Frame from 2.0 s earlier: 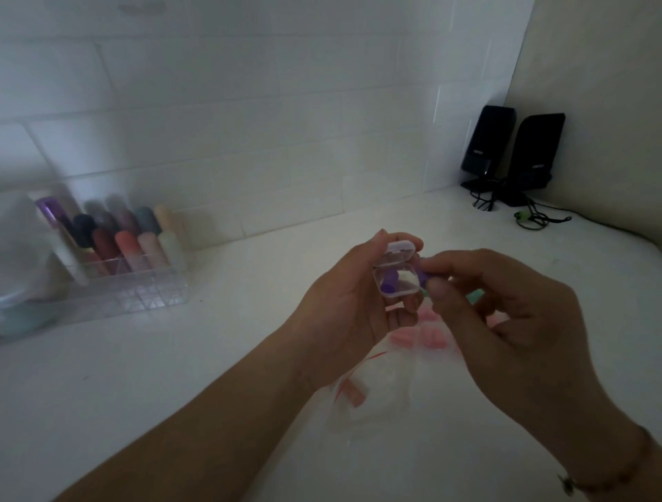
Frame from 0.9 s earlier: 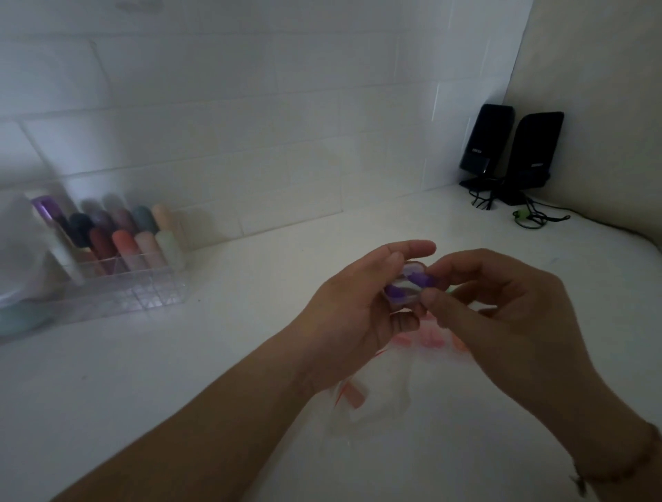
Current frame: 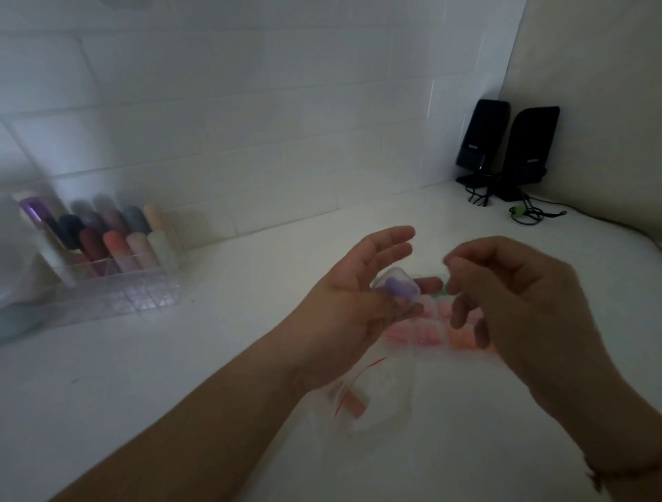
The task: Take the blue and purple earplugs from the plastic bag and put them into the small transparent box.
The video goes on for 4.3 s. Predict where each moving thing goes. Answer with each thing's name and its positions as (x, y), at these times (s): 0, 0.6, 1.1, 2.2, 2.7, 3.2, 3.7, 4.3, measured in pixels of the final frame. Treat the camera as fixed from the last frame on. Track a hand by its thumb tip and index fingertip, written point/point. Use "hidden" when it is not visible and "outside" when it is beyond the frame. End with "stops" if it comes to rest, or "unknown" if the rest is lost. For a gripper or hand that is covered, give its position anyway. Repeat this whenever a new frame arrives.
small transparent hinged box: (396, 287) (476, 250) (540, 322) hidden (549, 322) stops
purple foam earplug: (391, 287) (467, 253) (534, 319) hidden (545, 324) stops
purple foam earplug: (404, 290) (476, 247) (543, 322) hidden (554, 321) stops
small transparent hinged box: hidden hidden (594, 266) (479, 205) (360, 248) (361, 258) (359, 266) (314, 250)
pinkish-brown foam earplug: (355, 407) (355, 407) (355, 407) (355, 407) (355, 407) (355, 407) (355, 407) (339, 402)
left hand: (414, 309)/(422, 234) (494, 269)/(488, 232) (572, 322)/(559, 307) (489, 201)/(484, 208) (350, 224)/(393, 238) (354, 244)/(376, 250) (370, 273)/(375, 260) (306, 212)/(338, 233)
right hand: (445, 261)/(439, 266) (490, 245)/(501, 240) (644, 244)/(645, 251) (471, 225)/(465, 185) (374, 258)/(367, 238) (378, 260)/(375, 251) (371, 259)/(372, 253) (313, 398)/(331, 364)

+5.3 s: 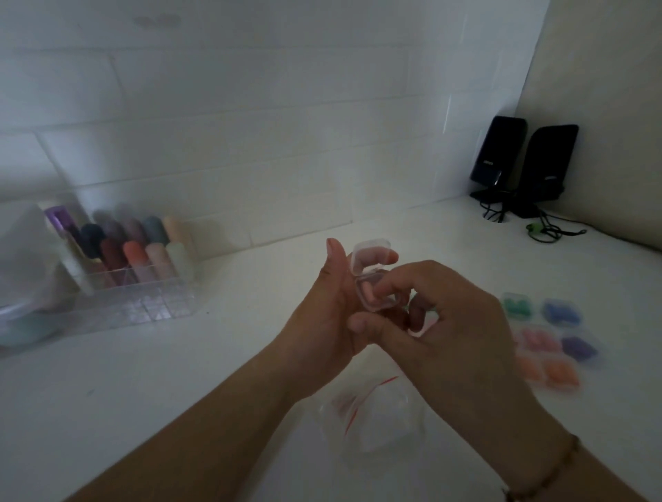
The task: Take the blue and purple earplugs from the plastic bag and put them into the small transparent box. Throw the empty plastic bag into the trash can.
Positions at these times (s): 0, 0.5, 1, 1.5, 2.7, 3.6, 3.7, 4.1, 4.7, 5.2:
small transparent hinged box: (374, 285) (330, 269) (328, 275) (335, 280) (389, 299) (422, 285) (451, 288) (637, 375) (638, 386) (639, 399)
pinkish-brown foam earplug: (369, 291) (324, 272) (323, 279) (328, 284) (383, 304) (416, 287) (444, 292) (633, 376) (634, 387) (634, 400)
pinkish-brown foam earplug: (343, 404) (343, 404) (355, 395) (370, 384) (396, 298) (436, 283) (469, 286) outside (660, 391) (646, 398)
clear plastic zip bag with red stripe: (372, 416) (372, 416) (372, 416) (372, 416) (372, 416) (372, 416) (372, 416) (372, 416) (372, 416) (380, 388)
left hand: (334, 243)/(400, 263) (294, 228)/(348, 247) (295, 237)/(343, 258) (309, 239)/(349, 261) (364, 257)/(412, 268) (434, 300)/(429, 258) (465, 309)/(466, 253) (479, 273)/(464, 252) (339, 359)/(330, 363) (341, 352)/(344, 327)
right hand: (348, 316)/(369, 293) (379, 456)/(365, 446) (343, 411)/(352, 407) (354, 387)/(377, 362) (397, 294)/(405, 295) (437, 276)/(435, 266) (463, 278)/(458, 268) (634, 367)/(649, 361) (587, 397)/(593, 413) (436, 385)/(445, 389)

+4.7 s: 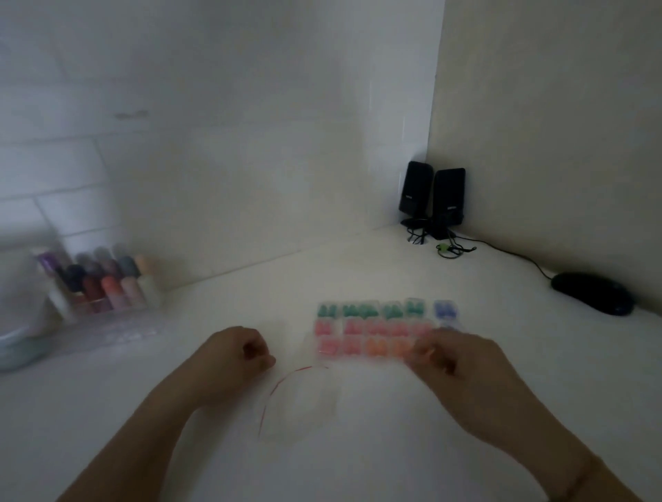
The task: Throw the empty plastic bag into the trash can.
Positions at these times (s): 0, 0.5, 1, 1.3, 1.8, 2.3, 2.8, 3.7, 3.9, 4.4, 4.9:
small transparent hinged box: (462, 350) (447, 354) (447, 354) (447, 354) (447, 354) (447, 354) (447, 354) hidden hidden hidden hidden
pinkish-brown foam earplug: (458, 351) (442, 354) (442, 354) (442, 354) (442, 354) (442, 354) (442, 354) hidden hidden hidden hidden
pinkish-brown foam earplug: (466, 350) (452, 354) (452, 354) (452, 354) (452, 354) (452, 354) (452, 354) hidden hidden hidden hidden
clear plastic zip bag with red stripe: (290, 398) (294, 370) (306, 361) (313, 373) (276, 331) (261, 338) (270, 362) (291, 412) (296, 411) (304, 361) (347, 340)
left hand: (272, 355)/(265, 359) (264, 345)/(267, 327) (263, 314)/(275, 329) (260, 320)/(269, 328) (217, 297)/(230, 293) (181, 316)/(210, 305) (214, 326)/(228, 317) (302, 316)/(304, 326) (307, 315)/(311, 327) (255, 280)/(259, 292) (298, 305)/(286, 274)
right hand: (405, 353)/(416, 365) (328, 361)/(327, 360) (374, 314)/(372, 308) (383, 316)/(369, 315) (327, 357)/(332, 341) (300, 340)/(306, 323) (331, 331)/(322, 340) (309, 329)/(305, 332) (313, 319)/(311, 334) (358, 286)/(359, 300) (382, 301)/(386, 269)

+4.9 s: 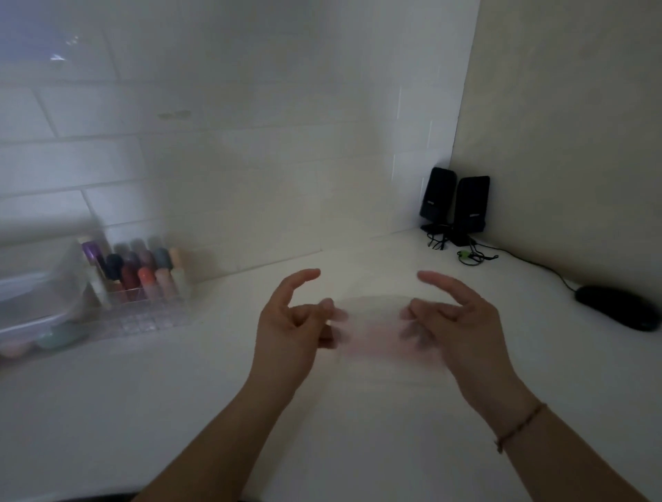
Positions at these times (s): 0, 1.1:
clear plastic zip bag with red stripe: (378, 340) outside
left hand: (332, 303)/(321, 273) outside
right hand: (413, 303)/(419, 273) outside

